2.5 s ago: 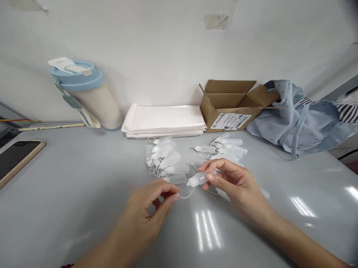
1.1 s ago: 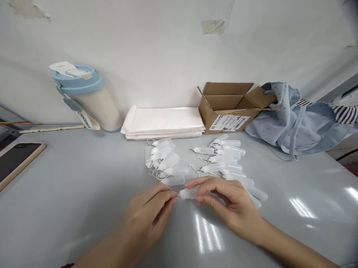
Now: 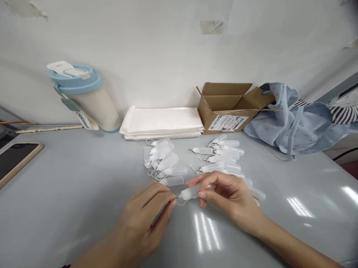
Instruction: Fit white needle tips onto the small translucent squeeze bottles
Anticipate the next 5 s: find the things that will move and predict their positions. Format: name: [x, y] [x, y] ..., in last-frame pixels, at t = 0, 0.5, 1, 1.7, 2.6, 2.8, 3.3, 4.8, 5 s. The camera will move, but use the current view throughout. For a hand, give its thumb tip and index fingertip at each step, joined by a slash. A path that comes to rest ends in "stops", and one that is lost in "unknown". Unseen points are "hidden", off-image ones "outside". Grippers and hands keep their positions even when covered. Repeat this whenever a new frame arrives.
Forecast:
small translucent squeeze bottle with white needle tip: [193, 192] [195, 188] [193, 192] [194, 189] [181, 170] [176, 171] [180, 177] stops
small translucent squeeze bottle with white needle tip: [203, 150] [203, 150] [203, 150] [203, 150] [203, 150] [203, 150] [205, 153] [201, 179] [202, 185]
left hand: [170, 201]/[178, 207] [169, 196]/[177, 196] [169, 199]/[177, 204] [173, 201]/[178, 197] [165, 182]/[164, 189] [158, 169]/[157, 177] [152, 161]/[157, 167] [171, 183]/[172, 192] [174, 187]/[174, 211]
right hand: [200, 193]/[203, 196] [203, 189]/[207, 190] [199, 194]/[204, 198] [202, 192]/[205, 199] [203, 172]/[200, 156] [196, 174]/[196, 160] [198, 169]/[198, 157] [206, 189]/[202, 190] [201, 194]/[200, 190]

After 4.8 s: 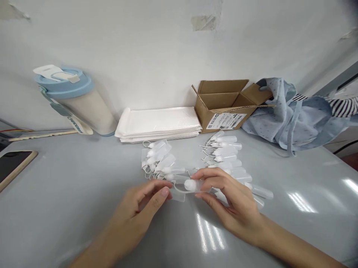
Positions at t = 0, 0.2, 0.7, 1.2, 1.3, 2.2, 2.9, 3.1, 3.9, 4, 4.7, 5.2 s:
small translucent squeeze bottle with white needle tip: [195, 185] [196, 192] [194, 203] [195, 199] [193, 193] [201, 182] [199, 192] [195, 196] [200, 186] [200, 185] [197, 197] [187, 214]
left hand: [168, 187]/[170, 196] [172, 190]/[173, 216] [170, 188]/[170, 211] [176, 200]/[172, 222] [175, 198]/[171, 218] [177, 222]/[172, 242] unknown
right hand: [205, 191]/[200, 193] [200, 197]/[198, 193] [202, 201]/[195, 201] [204, 200]/[195, 199] [202, 198]/[193, 191] [206, 186]/[198, 182] [201, 194]/[192, 190] [199, 198]/[192, 192] [203, 195]/[192, 174] [202, 194]/[192, 174] [197, 204]/[190, 185] [193, 214]/[187, 188]

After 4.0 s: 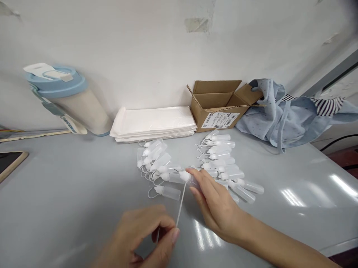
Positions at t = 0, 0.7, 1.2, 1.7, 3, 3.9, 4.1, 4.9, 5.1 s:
small translucent squeeze bottle with white needle tip: [190, 179] [185, 191] [184, 197] [183, 201] [190, 204] [180, 211] [178, 217] stops
right hand: [196, 190]/[187, 171] [191, 201]/[185, 182] [187, 209]/[181, 184] [187, 211]/[182, 183] [187, 208]/[180, 191] [180, 231]/[173, 187] [175, 246]/[171, 190] [177, 267]/[168, 196] [173, 265]/[166, 196]

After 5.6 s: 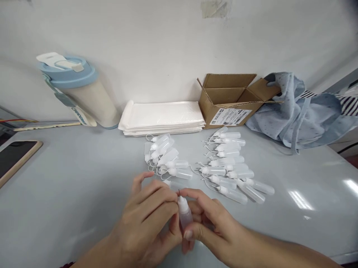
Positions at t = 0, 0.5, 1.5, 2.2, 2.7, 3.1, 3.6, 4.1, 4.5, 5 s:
small translucent squeeze bottle with white needle tip: [185, 214] [206, 176] [195, 195] [194, 198] [192, 199] [192, 198] [192, 198] [193, 195] [197, 198] [196, 200]
left hand: [169, 203]/[178, 220] [161, 180]/[166, 182] [175, 191]/[176, 194] [174, 191]/[177, 192] [175, 192]/[177, 197] [176, 193]/[177, 194] [178, 190]/[176, 203] [179, 198]/[182, 194] [179, 195]/[180, 209] [170, 199]/[168, 210]
right hand: [182, 232]/[172, 196] [209, 164]/[205, 175] [192, 188]/[198, 208] [189, 192]/[192, 210] [188, 193]/[195, 213] [188, 194]/[192, 212] [188, 196]/[191, 211] [190, 193]/[188, 205] [189, 203]/[189, 208] [192, 206]/[191, 191]

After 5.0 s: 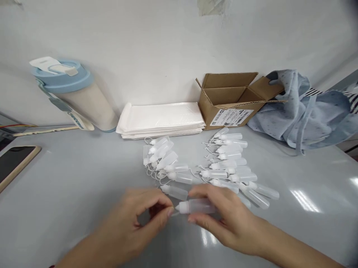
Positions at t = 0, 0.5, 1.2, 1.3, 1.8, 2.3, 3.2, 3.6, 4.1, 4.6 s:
small translucent squeeze bottle with white needle tip: [196, 206] [160, 147] [190, 142] stops
small translucent squeeze bottle with white needle tip: [214, 174] [214, 174] [214, 175] [214, 175] [210, 183] [203, 198] [199, 200] [199, 201] [196, 200] [197, 196]
left hand: [169, 206]/[168, 218] [148, 178]/[150, 172] [175, 216]/[177, 229] [175, 214]/[178, 227] [171, 198]/[174, 190] [165, 192]/[171, 189] [172, 193]/[177, 199] [175, 194]/[178, 202] [174, 193]/[177, 201] [175, 200]/[176, 193]
right hand: [192, 214]/[191, 198] [214, 171]/[209, 174] [214, 175]/[211, 174] [215, 175]/[210, 174] [210, 189]/[204, 179] [204, 204]/[195, 195] [201, 210]/[191, 196] [201, 211]/[192, 198] [202, 209]/[190, 202] [200, 204]/[189, 195]

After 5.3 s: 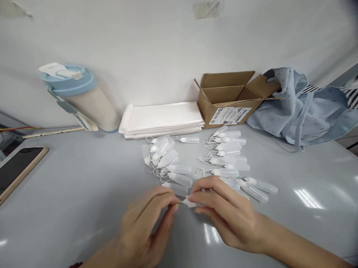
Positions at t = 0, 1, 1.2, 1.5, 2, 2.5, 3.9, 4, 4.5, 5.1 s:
small translucent squeeze bottle with white needle tip: [195, 202] [195, 200] [196, 199] [187, 196] [183, 165] stops
small translucent squeeze bottle with white needle tip: [226, 173] [226, 173] [226, 173] [226, 173] [226, 173] [224, 173] [202, 187] [200, 191] [199, 193] [199, 194]
left hand: [169, 206]/[180, 208] [172, 202]/[178, 206] [176, 205]/[176, 216] [169, 190]/[165, 204] [175, 191]/[172, 204] [174, 194]/[172, 207] [175, 194]/[180, 197] stops
right hand: [206, 206]/[189, 202] [204, 204]/[188, 200] [199, 204]/[187, 189] [207, 176]/[202, 161] [221, 176]/[223, 183] [229, 172]/[223, 173] [205, 191]/[195, 185] [203, 196]/[192, 187] [203, 199]/[190, 192] [202, 200]/[193, 194]

